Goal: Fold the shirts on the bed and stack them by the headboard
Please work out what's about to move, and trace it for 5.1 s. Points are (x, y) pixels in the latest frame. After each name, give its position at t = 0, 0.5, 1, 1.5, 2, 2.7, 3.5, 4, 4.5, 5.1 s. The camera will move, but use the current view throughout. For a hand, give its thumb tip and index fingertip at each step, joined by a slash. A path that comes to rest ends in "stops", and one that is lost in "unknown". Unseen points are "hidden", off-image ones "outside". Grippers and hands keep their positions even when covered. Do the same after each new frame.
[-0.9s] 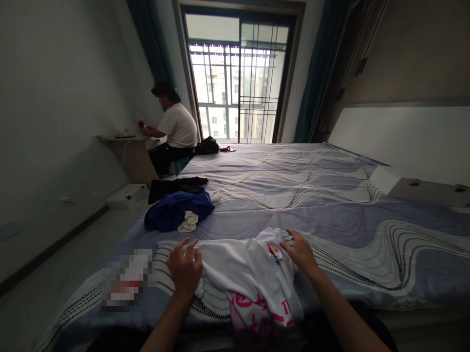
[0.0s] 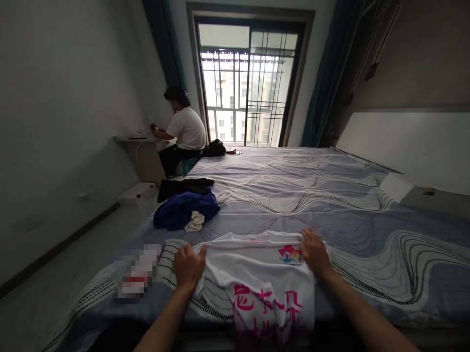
white and pink T-shirt with Chinese lettering: (261, 291) (256, 301) (259, 291) (257, 294) (260, 293) (252, 298) (259, 279) (257, 250) (257, 234) (257, 232)
left hand: (203, 246)/(191, 243) (192, 268)/(184, 273) (211, 244)/(212, 231) (213, 283)/(206, 284) (219, 287)/(240, 288) (148, 294)/(148, 300) (222, 220)/(221, 222) (227, 196)/(225, 197) (231, 183)/(228, 183) (229, 197)/(233, 194)
right hand: (304, 245)/(300, 232) (300, 269)/(301, 269) (294, 249)/(293, 242) (295, 246)/(297, 247) (294, 246)/(298, 247) (295, 245)/(298, 248) (296, 227)/(299, 232) (285, 201)/(288, 204) (278, 186)/(283, 189) (305, 209)/(308, 204)

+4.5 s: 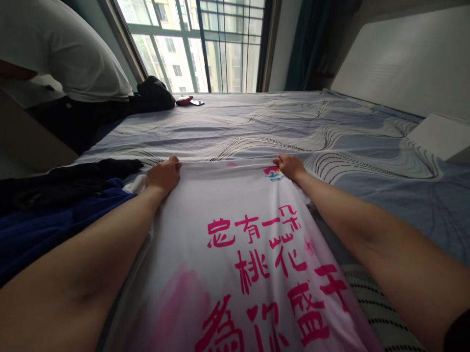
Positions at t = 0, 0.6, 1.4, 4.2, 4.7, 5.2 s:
white and pink T-shirt with Chinese lettering: (246, 256) (249, 267) outside (255, 290) (253, 288) (256, 293)
left hand: (180, 165)/(175, 164) (174, 203)/(185, 191) unknown
right hand: (274, 159)/(280, 161) (330, 200)/(331, 187) unknown

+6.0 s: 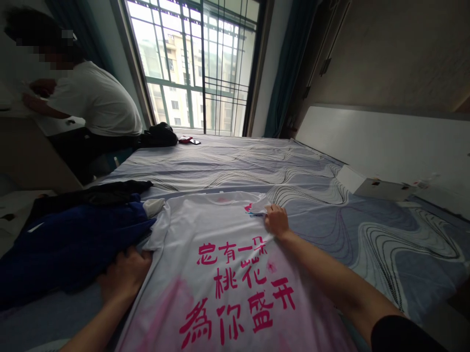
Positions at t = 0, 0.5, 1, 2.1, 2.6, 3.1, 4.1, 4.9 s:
right hand: (267, 214)/(265, 209) (268, 225)/(263, 218) (258, 226)/(251, 216) (255, 236)/(253, 223) (255, 236)/(253, 223) (255, 236)/(253, 223) (255, 236)/(253, 222) (216, 204)/(215, 197)

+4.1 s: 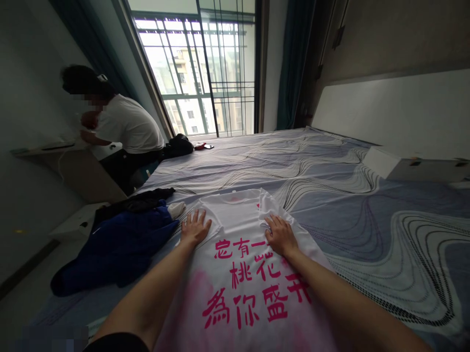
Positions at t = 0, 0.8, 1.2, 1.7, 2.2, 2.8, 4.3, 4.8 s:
left hand: (210, 221)/(204, 212) (207, 222)/(204, 213) (208, 223)/(205, 213) (208, 222)/(205, 213) (208, 222)/(205, 213) (207, 221)/(204, 213) (246, 218)/(248, 214) (251, 220)/(249, 211)
right hand: (268, 232)/(265, 219) (230, 204)/(229, 197) (217, 199)/(221, 197) (253, 191)/(257, 191) (260, 190)/(262, 188) (258, 213)/(257, 213) (280, 210)/(280, 199) (254, 215)/(255, 206)

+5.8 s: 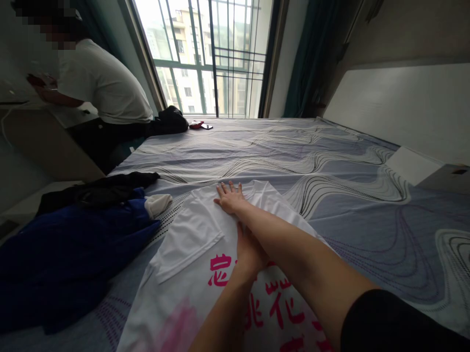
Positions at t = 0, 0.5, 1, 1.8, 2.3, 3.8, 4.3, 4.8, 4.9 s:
left hand: (273, 243)/(269, 220) (269, 237)/(265, 218) (142, 279)/(142, 255) (162, 269)/(170, 248) (213, 243)/(210, 235) (198, 229)/(194, 214) (187, 231)/(177, 214) (190, 232)/(185, 214) (191, 232)/(187, 215)
right hand: (212, 199)/(216, 187) (310, 236)/(311, 221) (309, 236)/(309, 222) (308, 235)/(308, 221) (308, 235)/(309, 221) (320, 236)/(312, 222) (188, 227)/(188, 209) (231, 185)/(235, 170) (254, 191)/(261, 181)

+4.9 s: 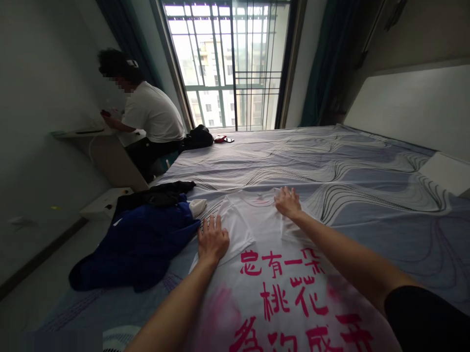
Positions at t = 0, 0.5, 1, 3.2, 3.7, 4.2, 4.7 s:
white and pink T-shirt with Chinese lettering: (279, 296) (279, 297) (286, 314) outside outside outside outside
left hand: (223, 229)/(219, 215) (224, 228)/(220, 216) (227, 289)/(226, 263) unknown
right hand: (275, 197)/(281, 188) (319, 235)/(323, 221) (351, 265)/(356, 247) unknown

